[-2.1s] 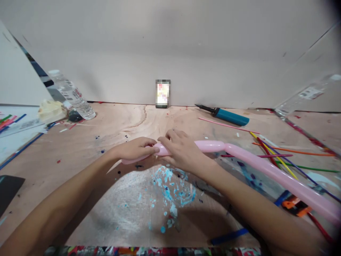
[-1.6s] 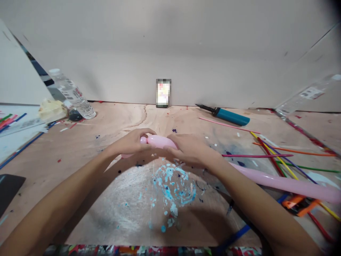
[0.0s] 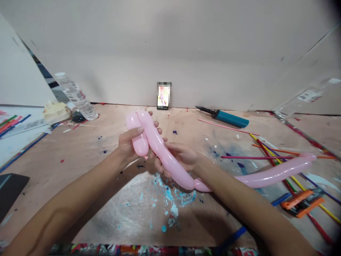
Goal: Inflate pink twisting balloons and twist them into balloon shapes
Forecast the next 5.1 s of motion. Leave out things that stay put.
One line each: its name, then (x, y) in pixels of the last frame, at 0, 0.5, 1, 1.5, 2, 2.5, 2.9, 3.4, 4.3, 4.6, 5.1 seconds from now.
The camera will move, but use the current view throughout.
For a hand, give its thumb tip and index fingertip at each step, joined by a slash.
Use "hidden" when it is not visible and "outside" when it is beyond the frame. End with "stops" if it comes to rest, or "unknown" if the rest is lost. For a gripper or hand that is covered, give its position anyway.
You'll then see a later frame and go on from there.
long pink twisting balloon: (185, 181) (181, 175) (190, 171) (212, 153) (224, 160) (221, 155) (221, 157) (212, 134) (210, 137) (216, 146) (212, 142)
left hand: (145, 129)/(153, 114) (146, 123)/(154, 104) (148, 127)/(152, 112) (140, 129)/(141, 120) (151, 138)/(152, 131) (153, 145)/(154, 138) (163, 153)/(158, 146) (160, 146)/(155, 157) (159, 149)/(156, 151) (166, 152)/(166, 152) (160, 140)/(152, 153)
right hand: (162, 142)/(153, 159) (156, 137)/(152, 149) (155, 138)/(156, 143) (183, 141)/(181, 142) (165, 150)/(166, 136) (167, 152)/(169, 144) (165, 156)/(167, 149) (170, 146)/(163, 139) (171, 149)/(166, 140) (166, 151)/(166, 149) (174, 146)/(173, 142)

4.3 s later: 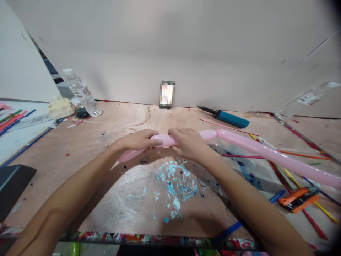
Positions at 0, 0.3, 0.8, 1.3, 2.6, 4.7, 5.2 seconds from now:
long pink twisting balloon: (213, 134) (218, 143) (214, 139) (212, 141) (207, 141) (179, 135) (181, 137)
left hand: (164, 144)/(160, 147) (170, 148)/(169, 148) (165, 135)/(157, 148) (169, 147)/(162, 150) (155, 145)/(150, 146) (136, 139)/(132, 139) (151, 138)/(148, 143)
right hand: (174, 146)/(170, 137) (170, 148)/(169, 146) (177, 143)/(176, 139) (174, 147)/(174, 144) (180, 147)/(178, 144) (192, 140)/(188, 133) (184, 141)/(180, 133)

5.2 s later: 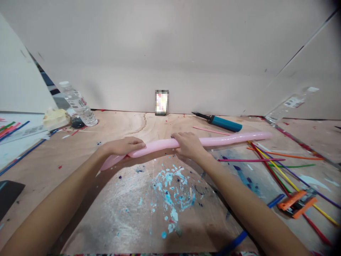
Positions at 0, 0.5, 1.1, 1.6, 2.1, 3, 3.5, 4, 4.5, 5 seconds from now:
long pink twisting balloon: (176, 143) (178, 142) (199, 148) (203, 151) (203, 155) (176, 147) (136, 162) (111, 174) (111, 171) (102, 162)
left hand: (146, 145)/(143, 150) (152, 148)/(146, 156) (155, 152)/(149, 159) (156, 156)/(148, 161) (159, 163)/(153, 167) (114, 148)/(111, 143) (185, 166)/(182, 154) (187, 178)/(181, 162) (190, 178)/(184, 162) (182, 174)/(181, 173)
right hand: (179, 148)/(175, 140) (181, 146)/(177, 139) (172, 153)/(169, 150) (168, 158)/(165, 155) (161, 161)/(164, 161) (210, 154)/(208, 151) (192, 162)/(190, 156) (193, 170)/(192, 163) (199, 169)/(197, 165) (189, 172)/(190, 173)

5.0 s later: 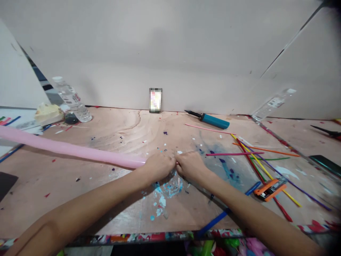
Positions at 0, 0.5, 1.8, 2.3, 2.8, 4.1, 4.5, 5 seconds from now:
long pink twisting balloon: (96, 154) (94, 155) (100, 166) (102, 163) (113, 163) (159, 168) (163, 168) (164, 167)
left hand: (171, 165)/(171, 165) (170, 165)/(168, 165) (160, 164)/(156, 160) (165, 169)/(159, 164) (167, 171)/(160, 162) (158, 174)/(151, 164) (161, 175)/(154, 165) (157, 176)/(151, 167)
right hand: (178, 164)/(179, 165) (175, 163)/(175, 159) (185, 163)/(185, 158) (178, 166)/(176, 159) (177, 167)/(174, 160) (194, 171)/(192, 167) (188, 171)/(187, 166) (184, 173)/(184, 168)

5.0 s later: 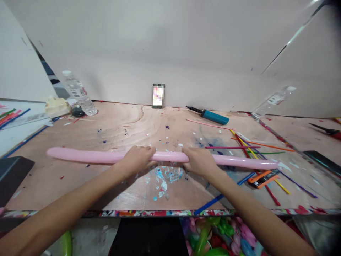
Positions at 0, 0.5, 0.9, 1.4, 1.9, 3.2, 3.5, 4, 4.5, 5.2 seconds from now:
long pink twisting balloon: (165, 156) (166, 149) (172, 141) (192, 153) (198, 149) (214, 161) (212, 160) (213, 161) (207, 142) (218, 163)
left hand: (159, 164)/(153, 156) (156, 157)/(150, 150) (151, 150)/(146, 144) (154, 154)/(155, 152) (154, 154)/(148, 148) (153, 154)/(155, 148) (157, 158)/(155, 149) (155, 157)/(152, 155) (155, 152)/(153, 161) (157, 157)/(159, 154)
right hand: (184, 162)/(184, 158) (175, 154)/(174, 150) (181, 145)/(183, 142) (167, 155)/(165, 151) (172, 151)/(169, 146) (159, 159)/(161, 150) (159, 160)/(160, 151) (159, 158)/(157, 153) (156, 155)/(156, 149) (160, 157)/(164, 153)

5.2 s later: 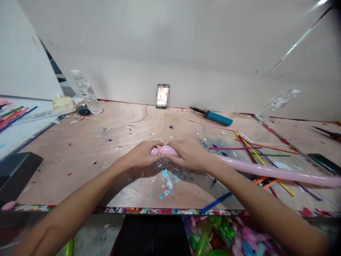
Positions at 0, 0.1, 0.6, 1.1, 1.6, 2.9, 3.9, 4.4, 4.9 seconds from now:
long pink twisting balloon: (226, 163) (221, 154) (213, 150) (217, 159) (220, 160) (219, 192) (220, 201) (190, 206) (186, 208)
left hand: (165, 155)/(166, 153) (164, 158)/(163, 159) (161, 156)/(163, 148) (163, 158)/(161, 152) (162, 157)/(161, 151) (161, 135)/(163, 137) (169, 140)/(172, 137) (152, 138)/(163, 128) (154, 144)/(164, 131)
right hand: (167, 156)/(171, 152) (168, 156)/(171, 150) (172, 155)/(169, 146) (171, 158)/(170, 151) (169, 158)/(168, 151) (173, 144)/(172, 143) (189, 161)/(184, 162) (174, 158)/(162, 178) (171, 160)/(160, 173)

